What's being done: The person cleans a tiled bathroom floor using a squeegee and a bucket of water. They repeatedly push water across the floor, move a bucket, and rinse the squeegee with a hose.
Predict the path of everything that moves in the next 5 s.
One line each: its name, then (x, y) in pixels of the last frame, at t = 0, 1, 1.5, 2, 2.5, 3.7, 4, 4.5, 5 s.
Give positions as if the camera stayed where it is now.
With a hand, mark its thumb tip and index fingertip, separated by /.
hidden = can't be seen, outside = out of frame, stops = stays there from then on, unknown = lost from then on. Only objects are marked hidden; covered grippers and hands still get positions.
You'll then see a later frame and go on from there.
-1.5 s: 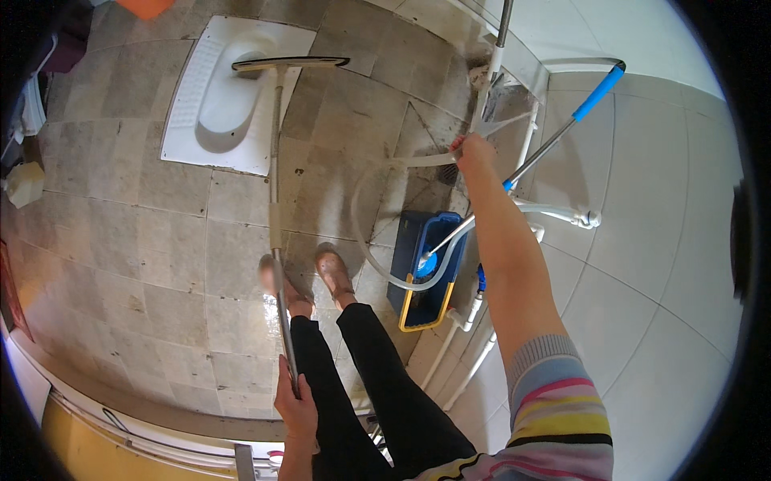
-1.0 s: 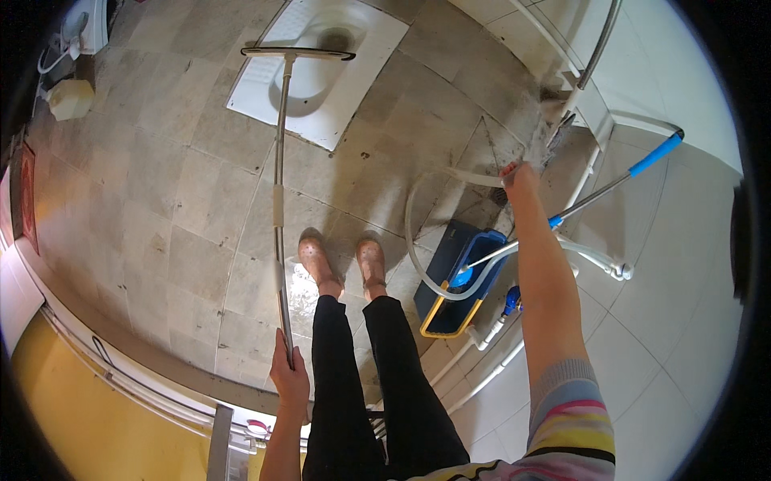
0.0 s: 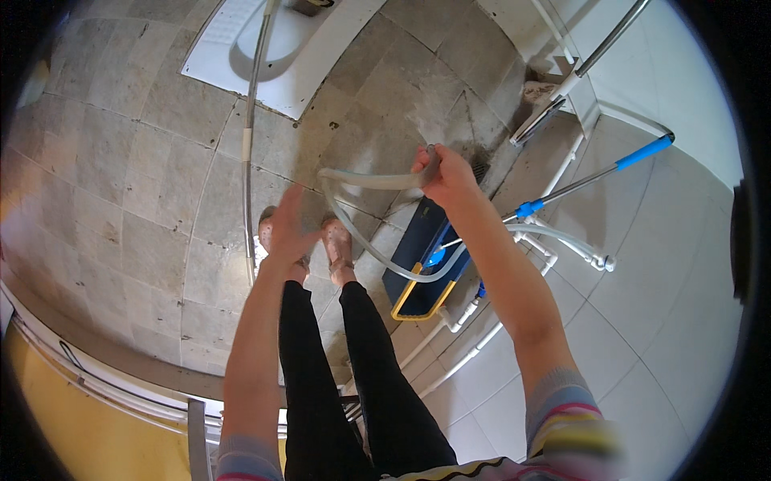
translucent water hose: (355, 234) (345, 257) (346, 259) (339, 254) (334, 267) (475, 323) (548, 374) (529, 322) (514, 290)
left hand: (321, 228)/(302, 183) (426, 178)/(403, 178) (310, 134)/(314, 150) (303, 160)/(303, 169) (303, 189)/(301, 190) (533, 262)/(523, 240) (622, 343)/(622, 306) (547, 254)/(532, 245) (223, 294)/(222, 298)
right hand: (438, 146)/(429, 148) (404, 208)/(395, 209) (354, 288)/(355, 276) (569, 296)/(593, 286) (608, 247)/(604, 258) (469, 326)/(476, 320) (532, 373)/(530, 369) (560, 308)/(556, 309) (548, 286)/(547, 284)

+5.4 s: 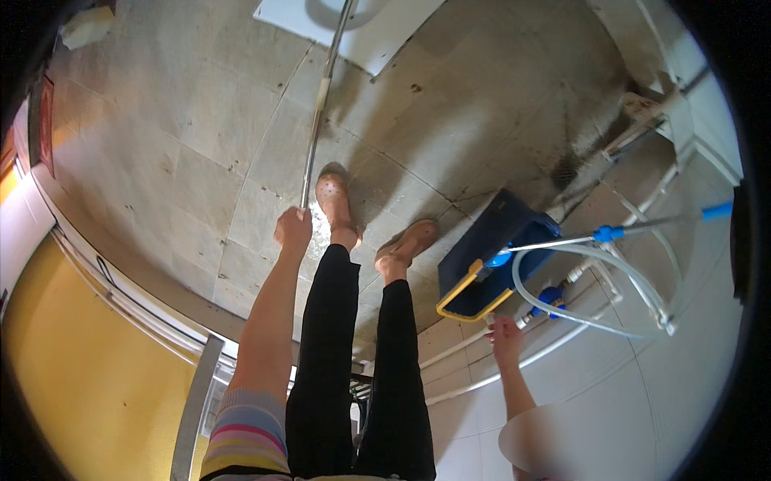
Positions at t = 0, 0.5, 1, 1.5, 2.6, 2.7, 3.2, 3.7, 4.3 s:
long-handled metal floor squeegee: (323, 93) (323, 80) (336, 98) (401, 73) (567, 5) (598, 38) (563, 16) outside (550, 41)
left hand: (309, 210)/(299, 218) (317, 166)/(310, 165) (310, 230)/(302, 213) (300, 340)/(300, 326) (292, 363)/(302, 363) (297, 374)/(308, 360) (226, 37)/(240, 32) unknown
right hand: (498, 321)/(494, 320) (440, 293)/(436, 291) (324, 146)/(323, 157) (393, 137)/(395, 152) (414, 93)/(452, 67) (405, 99)/(445, 75) (427, 64)/(448, 57) unknown

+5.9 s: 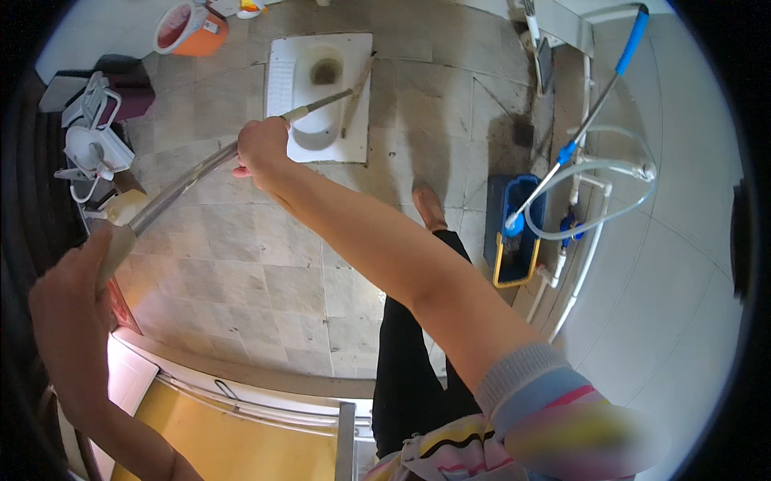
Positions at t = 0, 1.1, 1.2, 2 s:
long-handled metal floor squeegee: (293, 115) (328, 117) (291, 131) (360, 104)
left hand: (98, 269)/(98, 233) (404, 355)/(396, 347) (406, 366)/(396, 358) (414, 368)/(419, 364)
right hand: (257, 159)/(261, 165) (400, 149)/(387, 131) (350, 146)/(333, 129) (440, 109)/(406, 96)

